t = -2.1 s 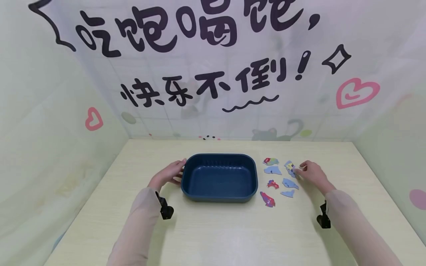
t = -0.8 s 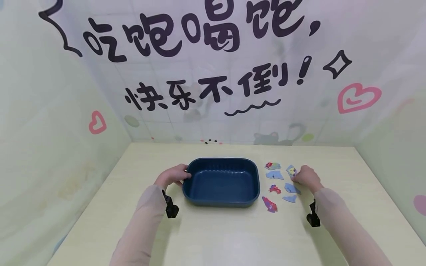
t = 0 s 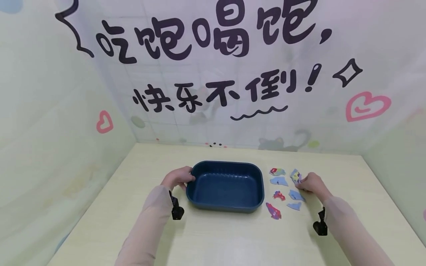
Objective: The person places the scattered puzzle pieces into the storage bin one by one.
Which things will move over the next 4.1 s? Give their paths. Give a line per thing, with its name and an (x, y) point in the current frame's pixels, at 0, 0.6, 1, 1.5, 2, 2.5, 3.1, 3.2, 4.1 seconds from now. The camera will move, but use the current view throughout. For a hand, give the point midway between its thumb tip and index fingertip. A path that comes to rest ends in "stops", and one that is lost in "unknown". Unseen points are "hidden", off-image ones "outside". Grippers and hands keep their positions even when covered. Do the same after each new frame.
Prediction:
blue puzzle piece with yellow and white picture: (296, 177) (296, 177) (293, 175) (284, 169) (274, 166) (260, 167) (243, 169) (241, 170) (224, 177)
right hand: (292, 186) (292, 184) (289, 180) (280, 173) (271, 169) (258, 170) (241, 170) (239, 170) (222, 173)

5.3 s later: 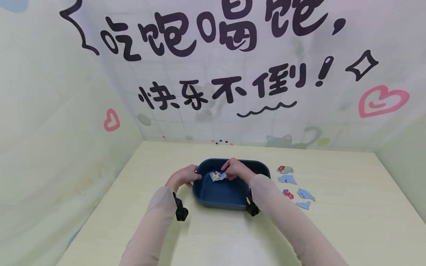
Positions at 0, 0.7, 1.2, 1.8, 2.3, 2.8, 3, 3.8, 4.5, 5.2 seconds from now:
right hand: (217, 172) (223, 172) (239, 164) (263, 161) (272, 166) (281, 167) (280, 168) (282, 170) (285, 171) (278, 162)

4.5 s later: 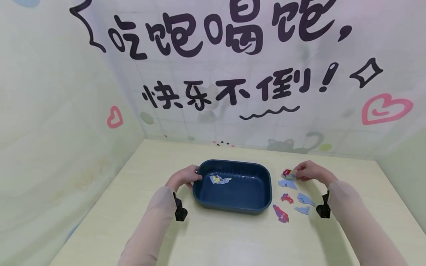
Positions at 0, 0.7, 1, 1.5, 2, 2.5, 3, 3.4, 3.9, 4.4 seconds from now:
red and green puzzle piece: (289, 174) (283, 167) (274, 165) (256, 169) (247, 171) (242, 176) (241, 181) stops
right hand: (286, 174) (279, 166) (270, 164) (254, 167) (244, 170) (238, 176) (237, 180) (235, 176) (243, 169) (260, 165)

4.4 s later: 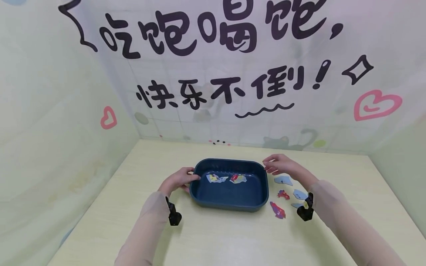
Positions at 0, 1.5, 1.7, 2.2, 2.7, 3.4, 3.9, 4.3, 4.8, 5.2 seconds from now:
broad light blue puzzle piece: (283, 180) (282, 180) (282, 179) (280, 174) (273, 168) (249, 172) (235, 178) (224, 182) (214, 185) (213, 186)
right hand: (256, 163) (276, 180) (275, 179) (272, 172) (265, 166) (241, 169) (228, 175) (217, 179) (207, 182) (205, 182)

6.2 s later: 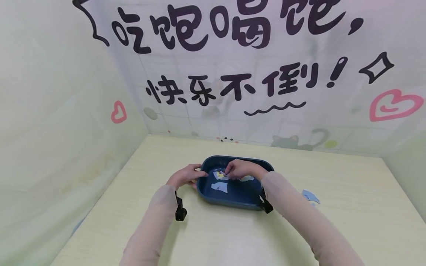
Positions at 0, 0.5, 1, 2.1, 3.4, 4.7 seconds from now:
light blue puzzle piece with dark mark: (310, 197) (310, 197) (310, 197) (309, 194) (307, 193) (273, 174)
right hand: (220, 174) (243, 165) (271, 169) (301, 194) (300, 194) (267, 176)

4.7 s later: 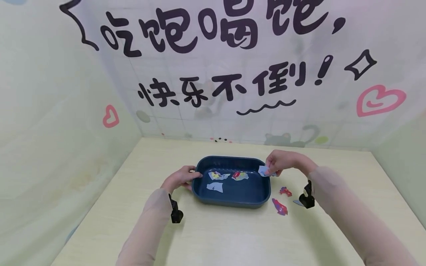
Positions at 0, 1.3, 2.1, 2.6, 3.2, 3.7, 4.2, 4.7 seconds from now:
light blue puzzle piece with dark mark: (266, 171) (233, 185) stops
right hand: (260, 174) (229, 185) (229, 180) (241, 170) (274, 173) (292, 198) stops

